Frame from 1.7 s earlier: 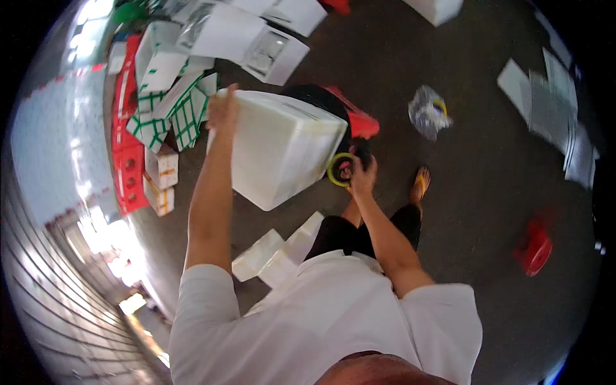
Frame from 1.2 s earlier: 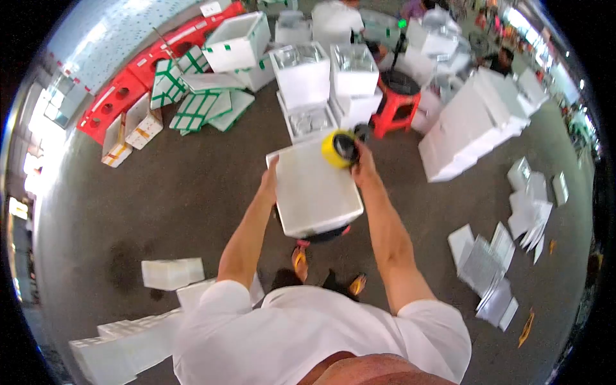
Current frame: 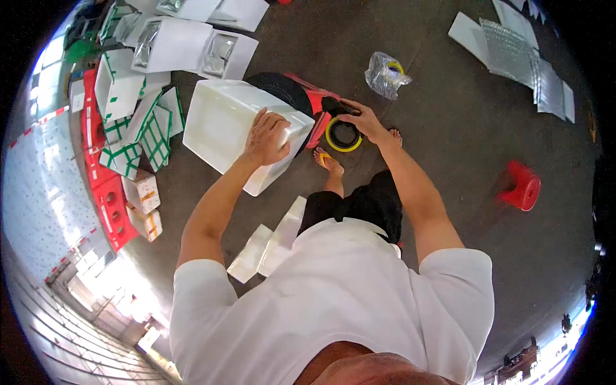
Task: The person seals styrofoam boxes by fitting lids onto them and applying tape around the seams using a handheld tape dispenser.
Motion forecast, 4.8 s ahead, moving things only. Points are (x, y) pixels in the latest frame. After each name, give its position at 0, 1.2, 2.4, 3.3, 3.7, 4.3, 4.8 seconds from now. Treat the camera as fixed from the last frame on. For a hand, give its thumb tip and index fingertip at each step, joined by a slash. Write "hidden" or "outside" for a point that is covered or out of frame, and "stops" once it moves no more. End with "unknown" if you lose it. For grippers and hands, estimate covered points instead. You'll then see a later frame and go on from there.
tape dispenser with yellow tape roll: (343, 129) (324, 107) (312, 110) (320, 114) (318, 83) (315, 103) (326, 159)
taped white styrofoam box: (245, 134) (257, 115) (250, 121) (250, 132) (244, 126) (244, 122) (245, 120)
round black turntable: (279, 100) (299, 97) (289, 95) (274, 80) (268, 76) (281, 120) (281, 93)
left hand: (287, 144)/(289, 125) (258, 75)/(243, 59) (241, 79)/(231, 62) (212, 86)/(193, 87) (281, 129)/(263, 94) (257, 87)/(229, 68) (234, 81)/(205, 83)
right hand: (340, 116)/(339, 101) (316, 100)/(311, 88) (302, 103)/(298, 91) (327, 103)/(336, 95) (302, 67)/(297, 58) (306, 90)/(304, 77) (320, 153)/(315, 134)

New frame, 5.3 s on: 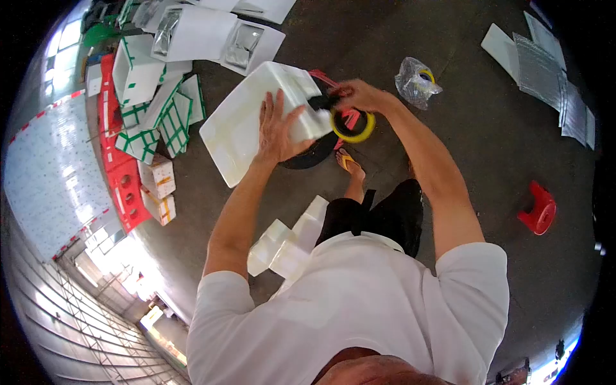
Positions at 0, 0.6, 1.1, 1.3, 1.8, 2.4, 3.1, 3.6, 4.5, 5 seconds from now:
tape dispenser with yellow tape roll: (349, 118) (336, 131) (347, 192) (354, 121) (328, 150) (267, 91) (235, 281) (259, 290) (427, 207) (352, 165)
taped white styrofoam box: (262, 120) (265, 128) (270, 135) (271, 135) (250, 154) (271, 132) (269, 281) (285, 284) (284, 277) (284, 277)
round black turntable: (308, 144) (311, 94) (302, 92) (288, 84) (294, 118) stops
left hand: (312, 140)/(303, 106) (280, 116)/(251, 98) (255, 97)/(234, 100) (244, 96)/(230, 101) (205, 162)/(190, 171) (220, 192)/(232, 187) (259, 323)/(267, 317) (270, 308)/(275, 306) (253, 255)/(248, 251) (240, 228)/(244, 229)
right hand: (336, 110)/(328, 96) (326, 124)/(320, 109) (350, 201)/(336, 182) (364, 97)/(377, 90) (322, 148)/(331, 134) (258, 79)/(265, 79) (224, 279)/(229, 278) (247, 287)/(255, 285) (431, 196)/(429, 197) (355, 155)/(361, 154)

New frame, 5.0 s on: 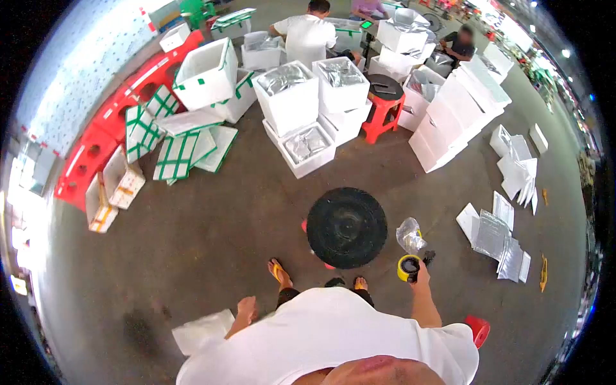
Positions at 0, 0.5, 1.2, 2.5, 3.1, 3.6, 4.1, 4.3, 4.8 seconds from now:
tape dispenser with yellow tape roll: (411, 267) (350, 262) (320, 134) (290, 85) (352, 196) (385, 243) (257, 266) (277, 279) (273, 358)
white styrofoam box with foil liner: (287, 94) (287, 94) (287, 94) (270, 105) (338, 186) (359, 213) stops
left hand: (255, 296)/(255, 299) (202, 234)/(204, 234) (202, 169)/(202, 171) (246, 90)/(245, 93) (318, 146)/(321, 146) (344, 178)/(341, 181) (326, 168)/(331, 169) (347, 194)/(352, 197) (362, 230)/(358, 225)
right hand: (421, 259)/(416, 262) (359, 250)/(358, 257) (328, 128)/(327, 131) (295, 78)/(297, 90) (363, 193)/(365, 203) (392, 249)/(391, 251) (254, 275)/(253, 279) (275, 287)/(273, 293) (275, 370)/(277, 373)

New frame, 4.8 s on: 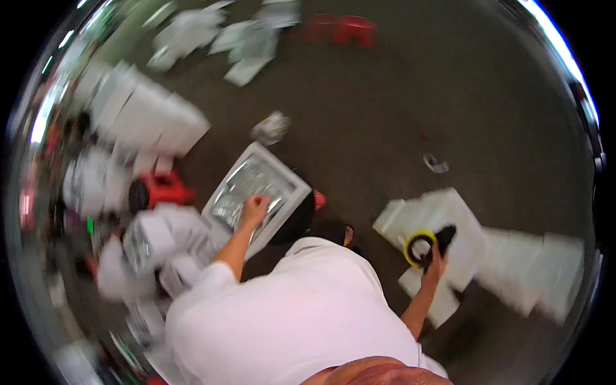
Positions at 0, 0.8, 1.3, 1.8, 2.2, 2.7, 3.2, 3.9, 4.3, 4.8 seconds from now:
tape dispenser with yellow tape roll: (424, 247) (408, 87) (347, 43) (291, 23) (315, 20) (255, 13) (270, 3) outside (242, 0) (234, 10)
left hand: (266, 197)/(263, 201) (252, 184)/(258, 195) (265, 101)/(267, 105) (240, 100)/(241, 102) (202, 80)/(206, 81) (226, 98)/(229, 97) (227, 49)/(230, 48) (122, 77)/(129, 80) (113, 89)/(118, 96) (132, 68)/(133, 76)
right hand: (435, 244)/(439, 238) (407, 75)/(408, 83) (341, 34)/(346, 42) (286, 15)/(292, 21) (309, 15)/(321, 18) (251, 8)/(259, 11) outside outside/(249, 0) outside/(239, 1) (236, 5)/(239, 9)

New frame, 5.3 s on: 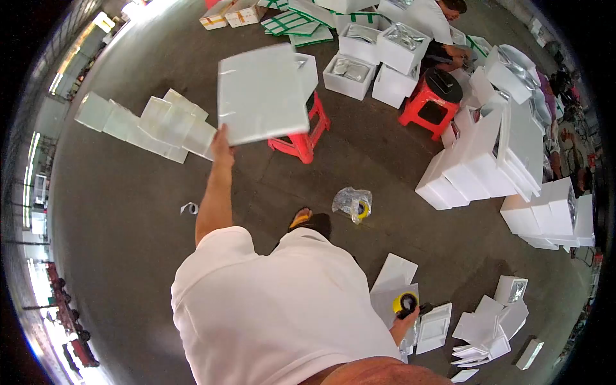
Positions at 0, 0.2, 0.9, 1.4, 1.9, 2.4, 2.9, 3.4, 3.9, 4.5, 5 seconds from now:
tape dispenser with yellow tape roll: (407, 306) (402, 257) (336, 163) (304, 166) (293, 152) (301, 122) (279, 73) (278, 87) (284, 95) (294, 159) (290, 119)
white styrofoam box with foil liner: (304, 77) (304, 77) (304, 77) (304, 77) (304, 77) (304, 77) (304, 77) (276, 85) (271, 76) stops
white styrofoam lid: (263, 94) (251, 57) (349, 127) (335, 140) (323, 126) (314, 97) (272, 71) (269, 72) (267, 68) (276, 76) (276, 76)
left hand: (224, 124)/(225, 125) (212, 89)/(217, 90) (276, 79)/(269, 74) (281, 82)/(269, 63) (277, 84)/(293, 68) (259, 64)/(260, 57) (251, 75)/(250, 73) (249, 79)/(245, 77) (247, 77)/(240, 61) (268, 103)/(283, 89) (272, 101)/(285, 89)
right hand: (419, 307)/(415, 302) (413, 261)/(411, 252) (345, 160)/(350, 160) (306, 163)/(319, 169) (295, 148)/(308, 154) (308, 116)/(315, 120) (279, 64)/(285, 67) (280, 79)/(287, 85) (288, 86)/(300, 96) (301, 157)/(307, 165) (299, 113)/(309, 118)

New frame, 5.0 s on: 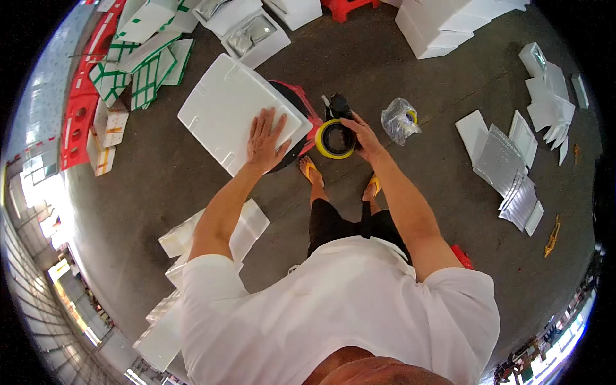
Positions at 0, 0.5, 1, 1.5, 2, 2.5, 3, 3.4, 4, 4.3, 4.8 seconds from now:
tape dispenser with yellow tape roll: (336, 135) (333, 130) (318, 119) (314, 119) (276, 98) (329, 168) (304, 91) (348, 131) (302, 114) (334, 166) (329, 128)
white styrofoam box with foil liner: (245, 117) (245, 117) (239, 118) (238, 125) (238, 132) (245, 133) (255, 126) (255, 122) (249, 116) stops
white styrofoam lid: (244, 115) (244, 115) (235, 115) (231, 124) (227, 131) (239, 133) (249, 126) (251, 122) (241, 117) stops
round black turntable: (289, 111) (289, 111) (289, 128) (290, 126) (291, 124) (282, 101) hidden hidden hidden (290, 103) (293, 105)
left hand: (288, 140)/(284, 114) (288, 140)/(284, 115) (290, 116)/(279, 91) unknown
right hand: (343, 119)/(344, 111) (327, 115)/(321, 104) (314, 107)/(312, 96) (304, 109)/(298, 100) (267, 85)/(268, 77) (319, 157)/(312, 143) (295, 79)/(294, 71) (338, 125)/(329, 113) (294, 103)/(288, 93) (329, 157)/(321, 141) (341, 117)/(348, 112)

